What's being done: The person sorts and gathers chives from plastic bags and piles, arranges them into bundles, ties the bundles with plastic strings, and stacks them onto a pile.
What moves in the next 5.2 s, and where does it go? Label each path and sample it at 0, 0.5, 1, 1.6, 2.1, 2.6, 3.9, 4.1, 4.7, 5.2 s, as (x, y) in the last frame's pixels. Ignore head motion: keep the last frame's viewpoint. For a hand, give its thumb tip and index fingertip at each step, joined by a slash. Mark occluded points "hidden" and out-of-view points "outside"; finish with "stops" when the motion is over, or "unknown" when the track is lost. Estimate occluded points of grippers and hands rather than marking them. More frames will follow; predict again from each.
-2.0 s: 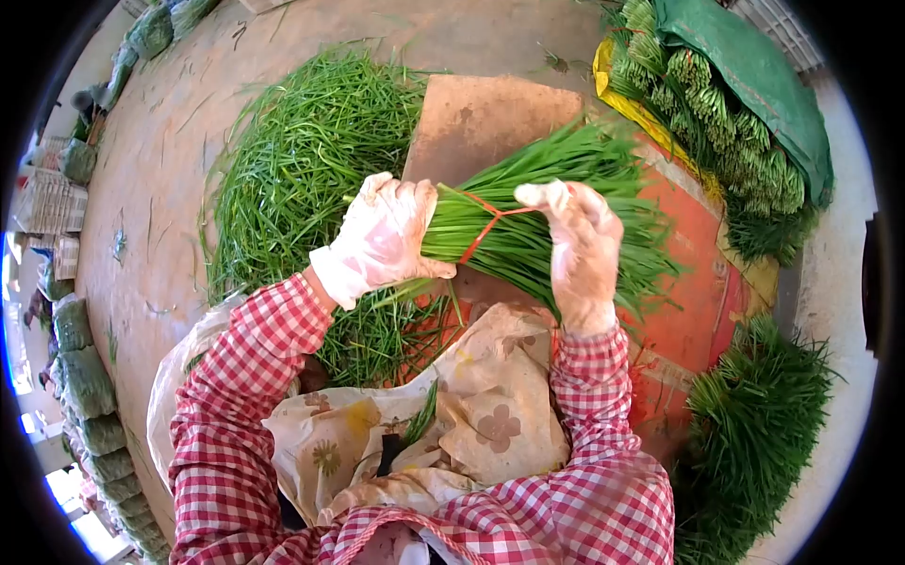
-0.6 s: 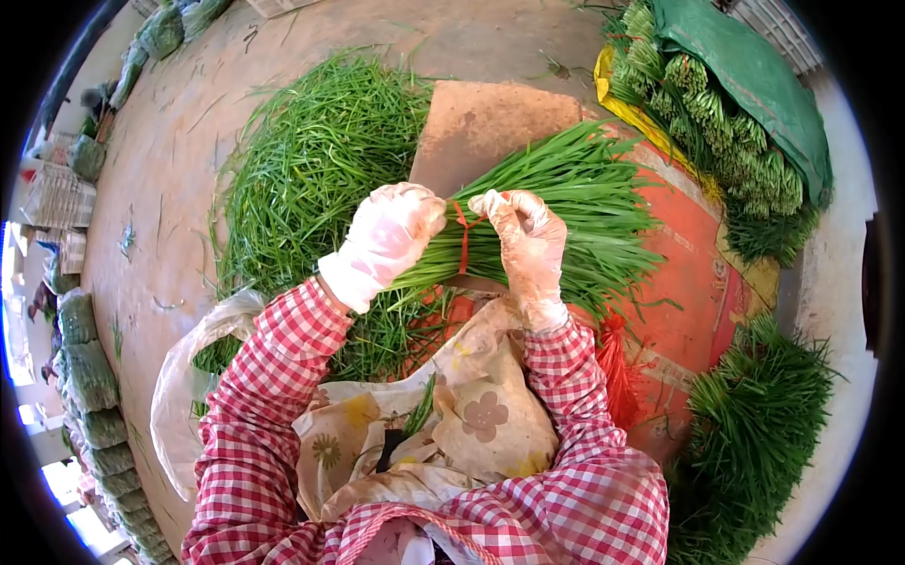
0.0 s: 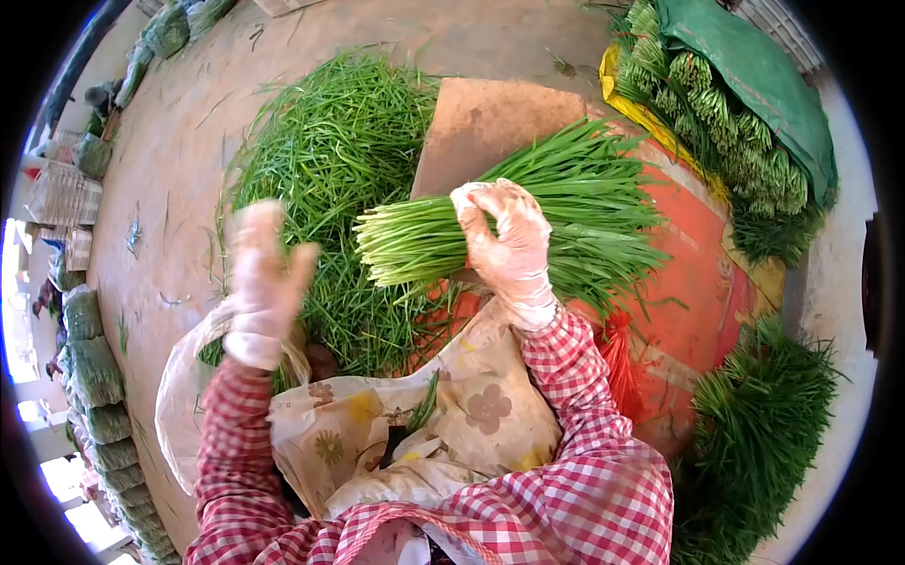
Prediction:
thick bundle of chives: (512, 226) (524, 216) (523, 170) (519, 166) (499, 114) (541, 97) (524, 171) stops
red plastic string: (466, 219) (451, 198) (441, 184) (428, 198) hidden hidden (472, 195) (476, 211) stops
left hand: (298, 255)/(273, 207) (403, 207)/(430, 178) (443, 137)/(445, 149) (407, 149)/(449, 161) (410, 142)/(435, 131) (434, 139)/(448, 129) (450, 158)/(452, 141) (462, 176)/(453, 150) (453, 175)/(460, 155) (459, 178)/(450, 149)
right hand: (464, 203)/(471, 197) (391, 202)/(399, 189) (453, 259)/(441, 260) (435, 255)/(431, 238) (467, 199)/(446, 187) (469, 219)/(450, 203) (509, 193)/(506, 220) (513, 206)/(507, 232) (466, 229)/(469, 257) (502, 224)/(475, 252)

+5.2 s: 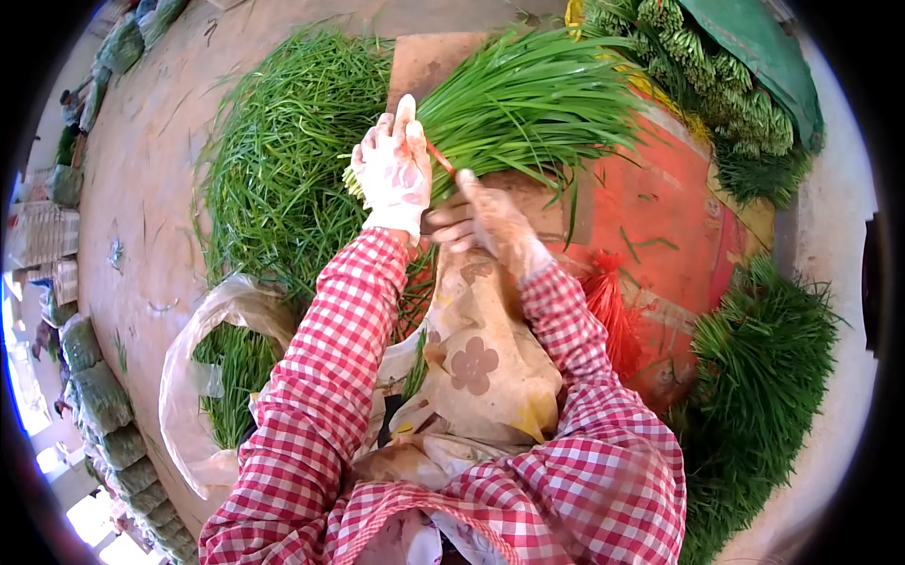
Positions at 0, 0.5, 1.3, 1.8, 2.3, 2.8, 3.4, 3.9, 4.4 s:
thick bundle of chives: (492, 120) (494, 112) (489, 129) (510, 149) (490, 131) (492, 114) (748, 306) (763, 396) (767, 366)
red plastic string: (438, 155) (439, 155) (434, 146) (438, 166) (442, 182) (439, 159) (706, 406) (708, 418) hidden
left hand: (420, 129)/(408, 102) (409, 120)/(407, 101) (314, 108)/(341, 80) (457, 207)/(431, 158) (446, 200)/(399, 137) (445, 189)/(426, 137) (670, 399)/(743, 341) (604, 379)/(646, 334) (615, 355)/(639, 309)
right hand: (471, 171)/(448, 204) (429, 189)/(430, 208) (404, 94)/(398, 105) (424, 205)/(423, 193) (480, 232)/(477, 220) (473, 179)/(446, 189) (802, 387)/(806, 364) (762, 429)/(757, 424) (807, 499)/(813, 489)

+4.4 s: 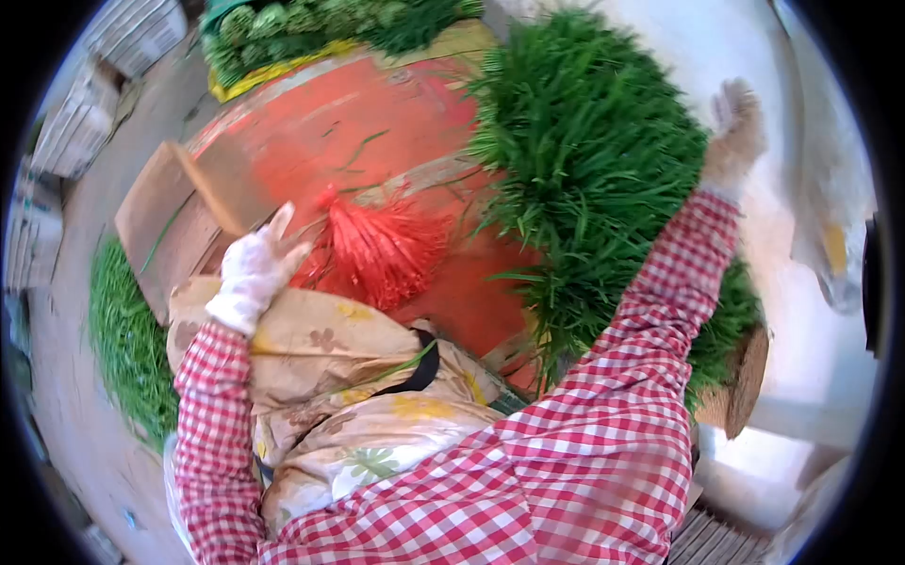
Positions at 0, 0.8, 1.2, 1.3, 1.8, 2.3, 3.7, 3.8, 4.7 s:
red plastic string: hidden hidden hidden hidden hidden (28, 257) (136, 285) stops
open clear plastic bag of chives: (196, 516) (196, 516) (196, 516) (196, 516) (196, 516) (196, 516) (196, 516) (196, 516) (243, 556)
left hand: (303, 249)/(284, 203) (222, 204)/(229, 198) (227, 204)/(231, 196) (224, 204)/(228, 197) (141, 253)/(135, 222) (167, 276)/(164, 259) (322, 537)/(330, 527) (304, 547)/(312, 539) outside
right hand: (745, 110)/(740, 97) (375, 229)/(387, 230) (388, 208)/(391, 218) (384, 200)/(386, 211) (301, 123)/(296, 128) (67, 204)/(59, 206) (95, 304)/(89, 284) (112, 423)/(102, 415) (279, 546)/(249, 552)

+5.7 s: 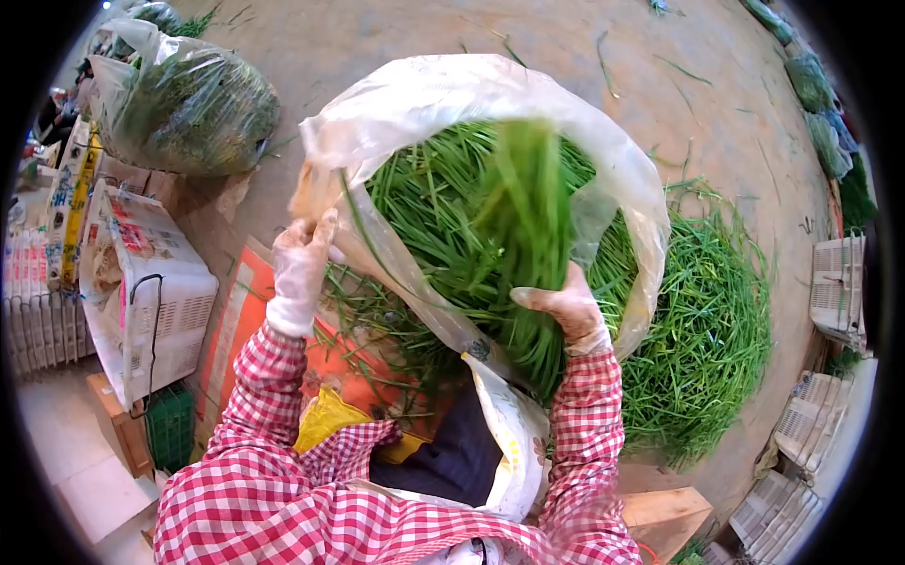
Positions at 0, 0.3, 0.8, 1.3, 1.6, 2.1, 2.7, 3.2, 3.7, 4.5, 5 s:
open clear plastic bag of chives: (481, 212) (513, 215) stops
handful of loose chives: (530, 240) (560, 251) (669, 353) hidden (790, 413) (746, 519) (613, 564) outside (438, 537) (430, 487) (440, 528)
left hand: (333, 225)/(338, 231) (428, 233)/(424, 189) (643, 411)/(687, 283) unknown
right hand: (517, 293)/(521, 250) (543, 297)/(547, 263) (568, 383)/(582, 333) (758, 475)/(806, 436) (755, 506)/(813, 478) (758, 499)/(761, 493) outside outside/(653, 564) (697, 527)/(690, 516) (531, 564)/(605, 536) (660, 497)/(714, 479)

